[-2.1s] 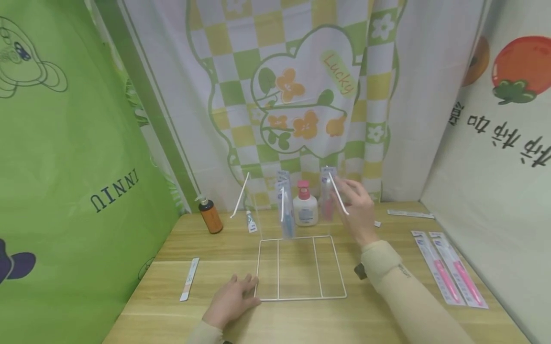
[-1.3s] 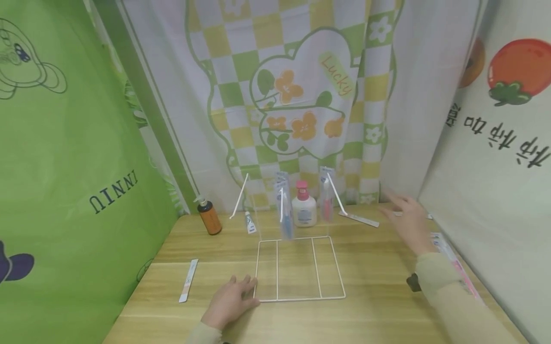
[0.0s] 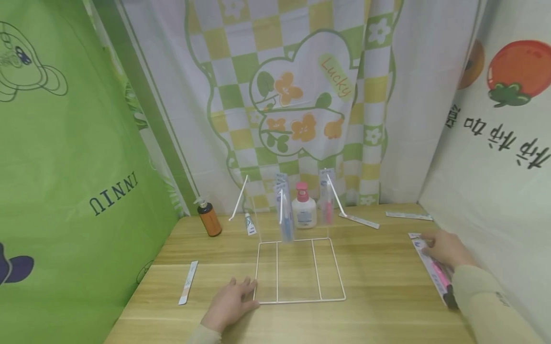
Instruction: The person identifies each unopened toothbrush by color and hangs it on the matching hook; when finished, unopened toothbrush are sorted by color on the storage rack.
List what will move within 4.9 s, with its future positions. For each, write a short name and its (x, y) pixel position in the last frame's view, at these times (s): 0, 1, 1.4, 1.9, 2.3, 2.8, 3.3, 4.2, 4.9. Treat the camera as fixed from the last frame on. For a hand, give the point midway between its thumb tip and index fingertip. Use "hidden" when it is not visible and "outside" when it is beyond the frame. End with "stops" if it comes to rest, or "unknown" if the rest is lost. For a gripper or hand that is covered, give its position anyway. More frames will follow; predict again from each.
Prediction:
pink toothbrush in blister pack: (432, 268) (429, 265) (421, 262) (390, 246) (367, 250) (353, 250) (346, 247) (334, 218) (330, 209)
right hand: (423, 242) (421, 239) (414, 230) (391, 222) (371, 232) (356, 233) (347, 230) (337, 206) (334, 195)

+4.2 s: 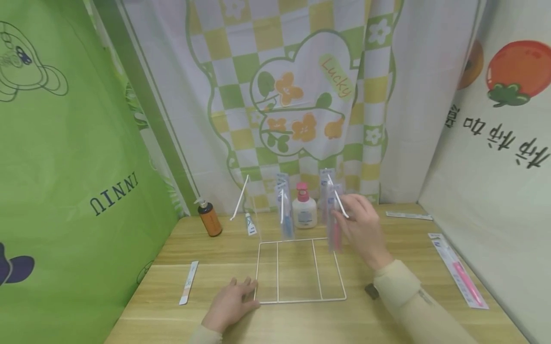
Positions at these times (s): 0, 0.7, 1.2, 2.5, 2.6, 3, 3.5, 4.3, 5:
pink toothbrush in blister pack: (335, 218) (331, 209) stops
pink toothbrush in blister pack: (458, 270) (458, 270) (458, 270) (458, 270) (458, 270) (458, 270) (458, 270) (454, 266) (429, 247)
right hand: (338, 205) (335, 195) (334, 192) (378, 208) (387, 210) (420, 218) (441, 235) (440, 241) (420, 218)

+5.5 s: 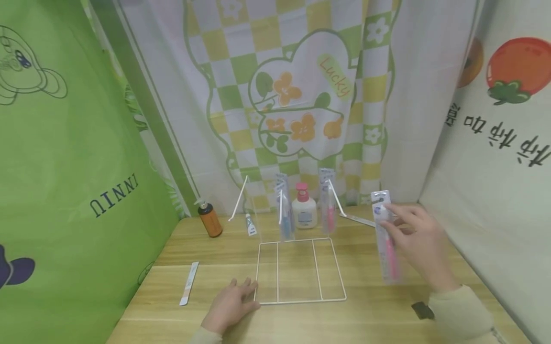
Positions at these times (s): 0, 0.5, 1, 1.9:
pink toothbrush in blister pack: (387, 237) (356, 250) (347, 247) (336, 220)
right hand: (386, 214) (362, 232) (350, 232) (338, 210)

